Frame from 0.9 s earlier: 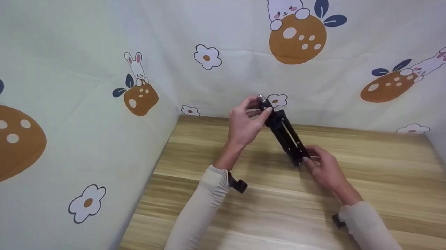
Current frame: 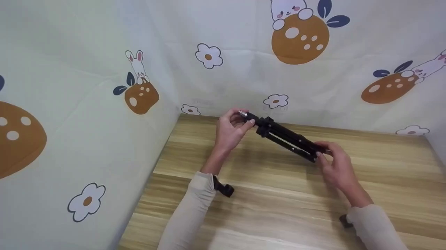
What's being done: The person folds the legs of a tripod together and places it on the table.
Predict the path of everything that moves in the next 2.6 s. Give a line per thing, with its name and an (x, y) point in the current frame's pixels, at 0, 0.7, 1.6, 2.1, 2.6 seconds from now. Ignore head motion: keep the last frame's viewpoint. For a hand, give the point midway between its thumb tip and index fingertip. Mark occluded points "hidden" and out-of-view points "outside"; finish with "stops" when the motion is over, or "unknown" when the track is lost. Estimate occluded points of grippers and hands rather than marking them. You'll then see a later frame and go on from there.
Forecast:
black folded tripod: (284, 137) (283, 144) (282, 151) stops
left hand: (249, 119) (244, 136) (245, 149) stops

